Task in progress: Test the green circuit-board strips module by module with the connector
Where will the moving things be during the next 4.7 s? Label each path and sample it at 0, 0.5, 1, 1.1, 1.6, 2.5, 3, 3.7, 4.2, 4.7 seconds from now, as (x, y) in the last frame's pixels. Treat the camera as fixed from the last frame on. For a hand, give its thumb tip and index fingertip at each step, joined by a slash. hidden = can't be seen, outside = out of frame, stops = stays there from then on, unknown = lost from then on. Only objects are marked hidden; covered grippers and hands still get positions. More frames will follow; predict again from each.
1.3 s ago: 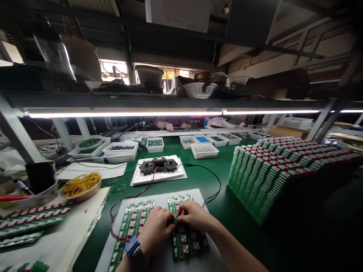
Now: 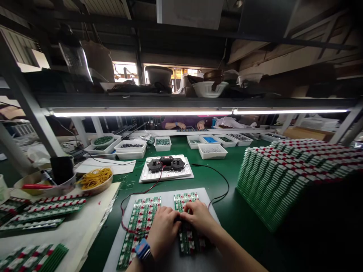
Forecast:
small black test connector with red and black wires: (180, 218) (182, 218) (184, 221) (185, 224) (185, 226) (182, 227) (183, 226) (184, 225) (184, 227) (186, 237)
left hand: (178, 222)/(180, 221) (178, 221)/(182, 219) (180, 224)/(184, 220) (179, 228)/(184, 224) (179, 231)/(184, 226) (178, 232)/(184, 229) (179, 231)/(183, 229) (179, 231)/(183, 229) (179, 230)/(181, 229) (180, 242)/(183, 239)
right hand: (182, 214)/(184, 217) (185, 215)/(184, 217) (189, 219)/(185, 219) (189, 223)/(186, 223) (190, 226)/(185, 226) (184, 222)/(187, 226) (187, 222)/(189, 226) (189, 225)/(186, 227) (189, 229)/(186, 227) (193, 238)/(187, 237)

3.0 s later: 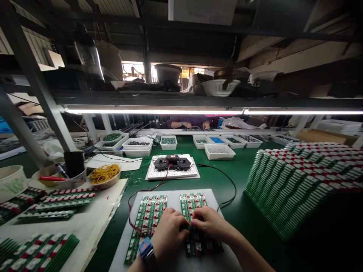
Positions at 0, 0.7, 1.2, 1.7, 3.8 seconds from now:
small black test connector with red and black wires: (189, 226) (190, 225) (190, 227) (193, 237) (192, 234)
left hand: (185, 231)/(189, 229) (185, 231)/(189, 229) (185, 230)/(187, 228) (186, 241)/(190, 240) (190, 245)/(190, 235)
right hand: (193, 222)/(195, 226) (196, 226)/(193, 227) (196, 230)/(192, 227) (199, 239)/(194, 237) unknown

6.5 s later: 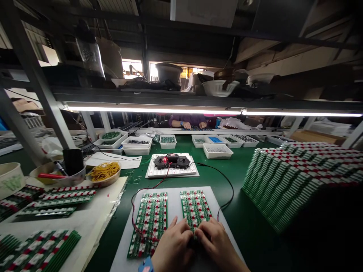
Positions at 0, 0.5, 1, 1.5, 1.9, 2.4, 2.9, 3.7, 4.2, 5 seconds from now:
small black test connector with red and black wires: (193, 237) (194, 240) (194, 241) (179, 229) (163, 242) (162, 245) (162, 246) (161, 235) (162, 238) (163, 241)
left hand: (187, 251)/(194, 242) (187, 251)/(192, 244) (186, 250)/(192, 243) (170, 237)/(179, 234) (154, 248)/(163, 240) (153, 249)/(163, 240) (153, 250)/(162, 245) unknown
right hand: (197, 229)/(200, 240) (197, 234)/(198, 240) (198, 235)/(199, 240) (186, 225)/(183, 231) (168, 238)/(165, 243) (168, 240)/(165, 245) (168, 241)/(166, 244) (163, 239)/(165, 236) (164, 243)/(165, 238) (169, 241)/(165, 242)

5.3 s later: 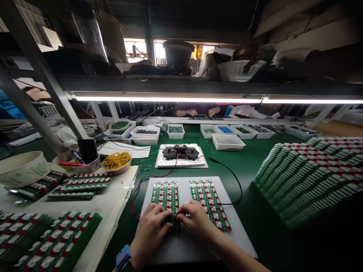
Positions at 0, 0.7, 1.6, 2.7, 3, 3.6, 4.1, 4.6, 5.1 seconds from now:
left hand: (168, 223)/(173, 213) (167, 222)/(174, 217) (167, 223)/(174, 220) (168, 223)/(171, 221) (167, 222)/(172, 222) (169, 222)/(174, 216) (167, 222)/(174, 219) (168, 222)/(174, 218) (167, 222)/(173, 221)

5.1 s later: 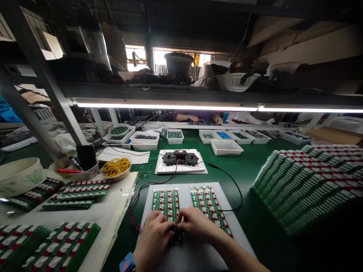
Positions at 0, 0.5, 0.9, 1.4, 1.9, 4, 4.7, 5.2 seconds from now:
small black test connector with red and black wires: (176, 227) (176, 228) (177, 228) (177, 228) (177, 229) (166, 201) (167, 203) (167, 204)
green circuit-board panel with red and white modules: (165, 212) (165, 212) (165, 212) (165, 212) (165, 212) (187, 227) stops
left hand: (168, 230)/(174, 230) (169, 231)/(175, 225) (169, 231)/(176, 226) (169, 229)/(174, 227) (169, 231)/(175, 227) (169, 213)/(174, 215) unknown
right hand: (182, 227)/(177, 225) (184, 230)/(179, 227) (183, 229)/(181, 231) (183, 228)/(180, 229) (183, 229)/(179, 229) (200, 201)/(195, 197) (200, 202)/(195, 199) (200, 203)/(195, 202)

